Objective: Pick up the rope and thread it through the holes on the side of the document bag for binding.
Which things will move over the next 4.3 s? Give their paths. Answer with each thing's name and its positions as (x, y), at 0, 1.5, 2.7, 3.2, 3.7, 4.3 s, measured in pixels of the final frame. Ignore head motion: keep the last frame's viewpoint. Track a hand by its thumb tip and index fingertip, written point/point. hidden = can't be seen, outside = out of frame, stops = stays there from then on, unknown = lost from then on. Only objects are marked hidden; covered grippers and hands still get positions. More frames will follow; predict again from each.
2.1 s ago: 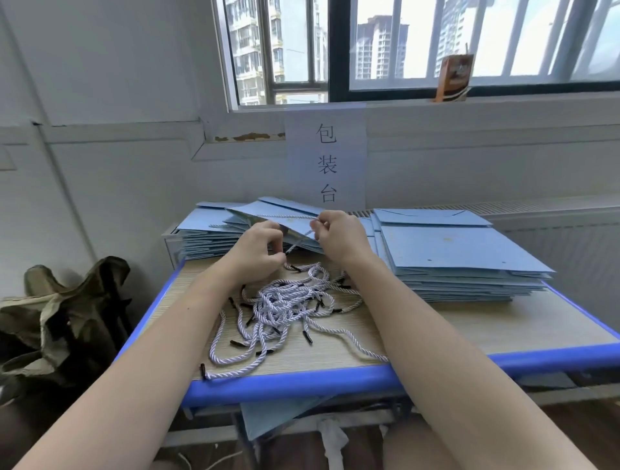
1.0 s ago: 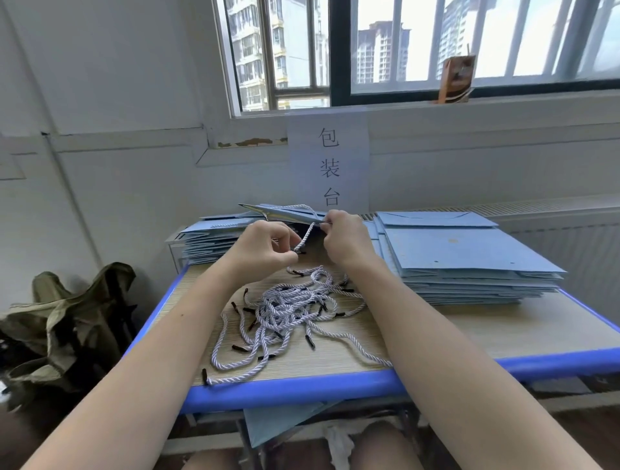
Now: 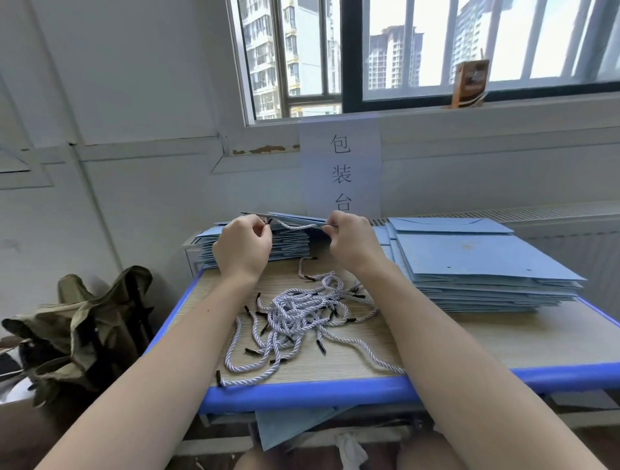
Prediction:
light blue paper bag: (294, 219) (318, 223) (328, 226) (329, 226) (331, 225) (336, 227)
white twisted rope with black tips: (295, 227) (316, 230) (327, 232) (328, 233) (325, 234) (329, 238)
left hand: (263, 222)/(264, 230) (297, 224)/(298, 231) (297, 238)/(308, 223) (305, 235)/(310, 228) (303, 232)/(312, 236) (316, 237)/(325, 242)
right hand: (330, 223)/(331, 229) (328, 226)/(336, 222) (361, 229)/(362, 220) (363, 230)/(365, 221) (359, 232)/(363, 221) (355, 233)/(357, 224)

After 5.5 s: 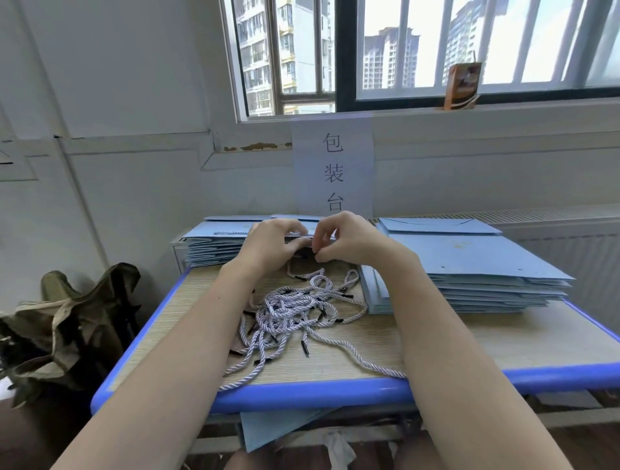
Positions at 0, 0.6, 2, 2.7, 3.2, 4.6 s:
light blue paper bag: (308, 225) (311, 217) (308, 191) (315, 185) (320, 182) (326, 178)
white twisted rope with black tips: hidden (305, 247) (345, 250) (347, 246) (349, 249) (349, 251)
left hand: (309, 239)/(307, 235) (294, 222)/(303, 214) (300, 213)/(282, 188) (296, 193)/(299, 186) (320, 198)/(325, 192) (317, 200)/(321, 191)
right hand: (320, 258)/(313, 251) (322, 236)/(324, 236) (334, 205)/(336, 204) (325, 201)/(328, 198) (342, 195)/(337, 195) (334, 181)/(334, 183)

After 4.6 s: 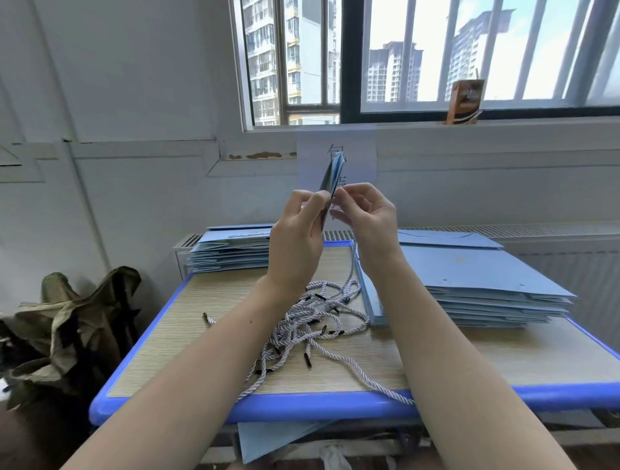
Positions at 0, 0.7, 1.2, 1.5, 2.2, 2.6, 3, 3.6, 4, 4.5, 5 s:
light blue paper bag: (330, 189) (320, 199) (322, 201) (318, 198) (311, 199) (318, 203) (320, 204) (315, 202) (307, 200) (293, 199) (307, 204)
white twisted rope with black tips: (352, 262) (348, 264) (353, 274) (352, 273) (350, 271) (336, 256) (340, 257) (335, 256) (327, 224) (334, 206) (336, 214)
left hand: (321, 211)/(325, 202) (316, 206)/(319, 190) (321, 206)/(324, 201) (323, 205)/(319, 202) (314, 202)/(309, 206) (320, 221)/(318, 224) (330, 237)/(326, 246) (316, 221)/(314, 210) (326, 215)/(314, 218) (304, 211)/(300, 215) (320, 228)/(307, 245)
right hand: (338, 192)/(337, 194) (325, 204)/(328, 188) (333, 203)/(328, 189) (329, 212)/(317, 196) (321, 214)/(315, 195) (324, 219)/(325, 208) (329, 217)/(330, 211) (325, 223)/(324, 232) (321, 247)/(334, 255) (344, 221)/(345, 230) (328, 255)/(339, 261)

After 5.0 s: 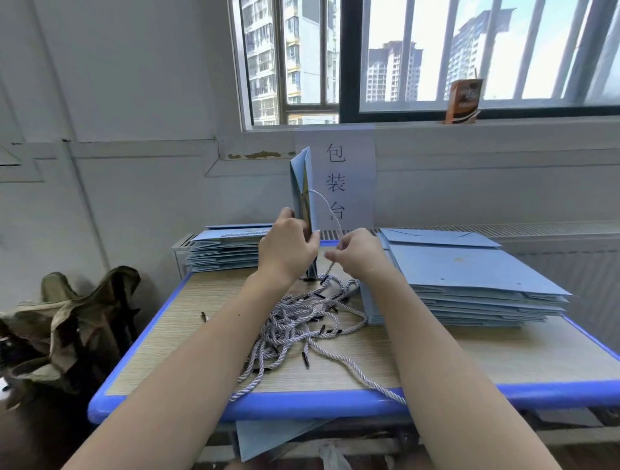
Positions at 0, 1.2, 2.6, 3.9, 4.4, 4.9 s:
light blue paper bag: (305, 204) (313, 205) (327, 201) (328, 203) (323, 203) (322, 204)
white twisted rope with black tips: (334, 213) (330, 209) (348, 203) (342, 211) (339, 208) (338, 203)
left hand: (318, 227)/(306, 244) (304, 230)/(297, 242) (316, 233)/(317, 231) (317, 241)/(320, 247) (317, 244)/(317, 247) (324, 244)/(325, 244)
right hand: (327, 255)/(337, 260) (341, 241)/(332, 247) (337, 236)/(335, 234) (326, 242)/(331, 246) (316, 239)/(325, 237) (326, 235)/(334, 231)

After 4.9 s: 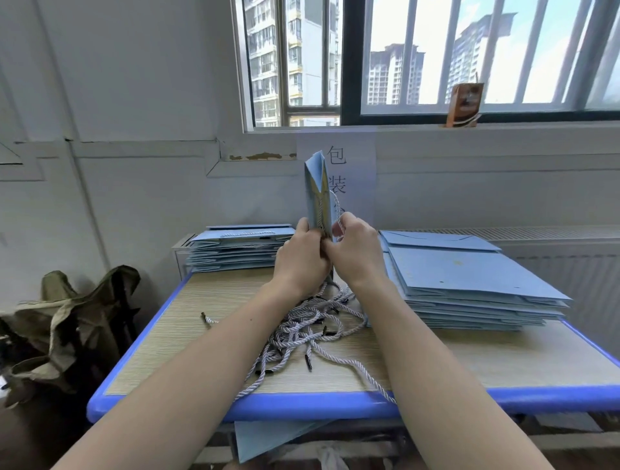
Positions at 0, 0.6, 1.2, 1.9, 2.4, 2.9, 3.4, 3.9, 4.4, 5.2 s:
light blue paper bag: (323, 205) (324, 205) (332, 205) (330, 199) (311, 202) (295, 207) (325, 202) (359, 206) (338, 195) (324, 211)
white twisted rope with black tips: hidden hidden (312, 213) (327, 208) (326, 210) (324, 211) (323, 213) (359, 208) (353, 207) (321, 206)
left hand: (324, 246)/(325, 246) (326, 230)/(320, 231) (304, 209)/(300, 212) (326, 216)/(322, 215) (309, 222)/(305, 216) (294, 211)/(287, 221) (324, 233)/(317, 226) (313, 218)/(306, 239) (309, 224)/(320, 226) (291, 198)/(303, 208)
right hand: (326, 237)/(334, 233) (346, 238)/(344, 236) (335, 227)/(338, 235) (333, 244)/(326, 242) (316, 247)/(310, 249) (312, 253)/(307, 254) (323, 241)/(319, 236) (356, 235)/(354, 221) (336, 232)/(336, 227) (361, 219)/(358, 221)

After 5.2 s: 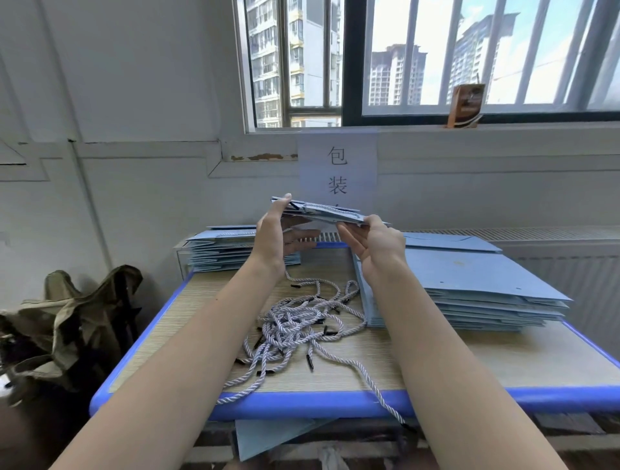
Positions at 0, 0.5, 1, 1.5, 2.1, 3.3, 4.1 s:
light blue paper bag: (325, 211) (326, 213) (312, 196) (310, 198) (319, 203) (258, 203) (253, 222)
white twisted rope with black tips: (322, 206) (326, 210) (309, 210) (308, 209) (320, 199) (263, 204) (262, 226)
white twisted rope with black tips: hidden hidden hidden hidden (311, 212) (254, 221) hidden
left hand: (292, 198)/(304, 208) (305, 217)/(301, 223) (293, 219)/(290, 222) (283, 208)/(290, 214) (306, 219)/(313, 223) (330, 270)/(322, 275) (329, 259)/(327, 259)
right hand: (362, 219)/(358, 221) (356, 218)/(356, 218) (338, 222)/(341, 222) (336, 218)/(334, 219) (349, 220)/(353, 222) (296, 208)/(291, 210) (292, 224)/(298, 225)

